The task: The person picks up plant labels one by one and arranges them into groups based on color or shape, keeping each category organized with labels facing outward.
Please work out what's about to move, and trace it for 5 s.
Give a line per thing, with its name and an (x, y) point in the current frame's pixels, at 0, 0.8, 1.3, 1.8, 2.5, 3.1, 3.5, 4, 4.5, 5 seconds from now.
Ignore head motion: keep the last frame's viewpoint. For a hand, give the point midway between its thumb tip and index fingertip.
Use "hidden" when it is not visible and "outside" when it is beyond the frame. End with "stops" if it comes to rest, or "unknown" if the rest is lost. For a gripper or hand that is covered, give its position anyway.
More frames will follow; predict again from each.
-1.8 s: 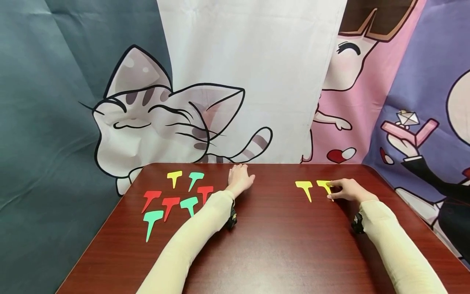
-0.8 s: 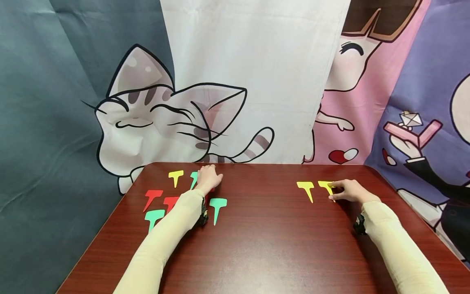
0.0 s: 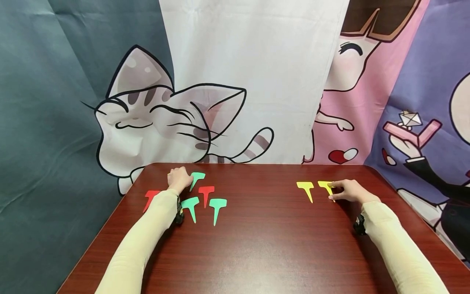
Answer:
left hand: (186, 176) (171, 182) (171, 182) (169, 178) (170, 177) (171, 179) (173, 179) (173, 179) (175, 180) (177, 181)

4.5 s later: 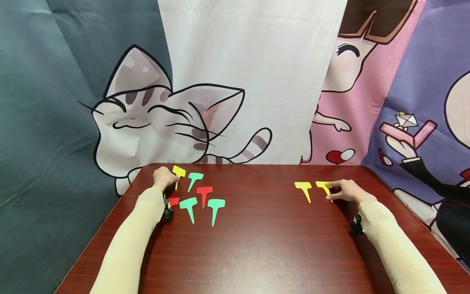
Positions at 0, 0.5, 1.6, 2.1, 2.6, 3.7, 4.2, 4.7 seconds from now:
yellow T-shaped plant label: (178, 173) (181, 174) (198, 174) (209, 176) (219, 178) (245, 181) (254, 183) (263, 183)
left hand: (173, 180) (175, 181) (191, 183) (204, 184) (211, 185) (239, 185) (248, 186) (257, 185)

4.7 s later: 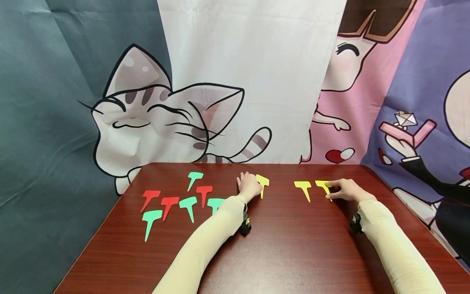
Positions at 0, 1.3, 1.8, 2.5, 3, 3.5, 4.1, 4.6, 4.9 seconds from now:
yellow T-shaped plant label: (262, 182) (281, 185) (285, 185) stops
left hand: (256, 184) (276, 187) (281, 188) (283, 189) (283, 190) (283, 191) (279, 192) (276, 185) (272, 183)

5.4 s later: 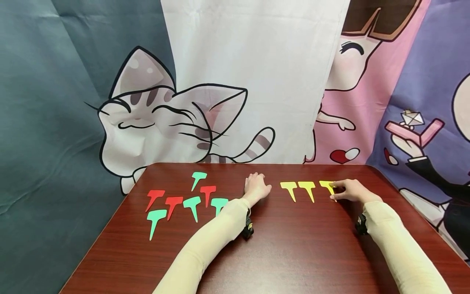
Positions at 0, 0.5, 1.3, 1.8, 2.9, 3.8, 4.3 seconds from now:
left hand: (267, 182) (258, 183) (235, 185) (219, 184) (206, 194) stops

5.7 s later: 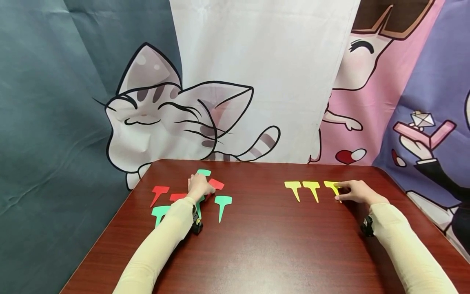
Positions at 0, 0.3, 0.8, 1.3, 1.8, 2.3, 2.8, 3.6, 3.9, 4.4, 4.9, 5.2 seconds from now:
red T-shaped plant label: (215, 186) (215, 185) (216, 183) (216, 182) (218, 181) (225, 181) (232, 183) (256, 188) (265, 190) (282, 194) (297, 200) (305, 202)
left hand: (209, 191) (208, 191) (209, 190) (210, 190) (214, 188) (219, 188) (228, 190) (252, 194) (262, 194) (279, 200) (294, 204) (301, 208)

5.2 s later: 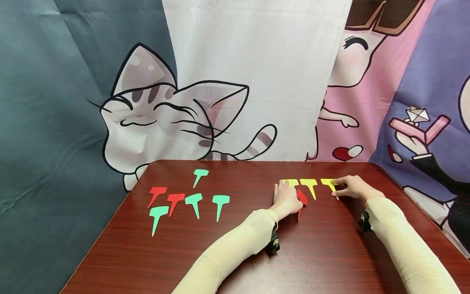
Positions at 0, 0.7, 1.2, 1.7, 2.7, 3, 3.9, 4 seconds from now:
red T-shaped plant label: (302, 200) (313, 203) (323, 205) (330, 207) (341, 208) stops
left hand: (298, 205) (312, 208) (320, 209) (328, 211) (341, 210) (342, 211) (330, 206) (327, 201)

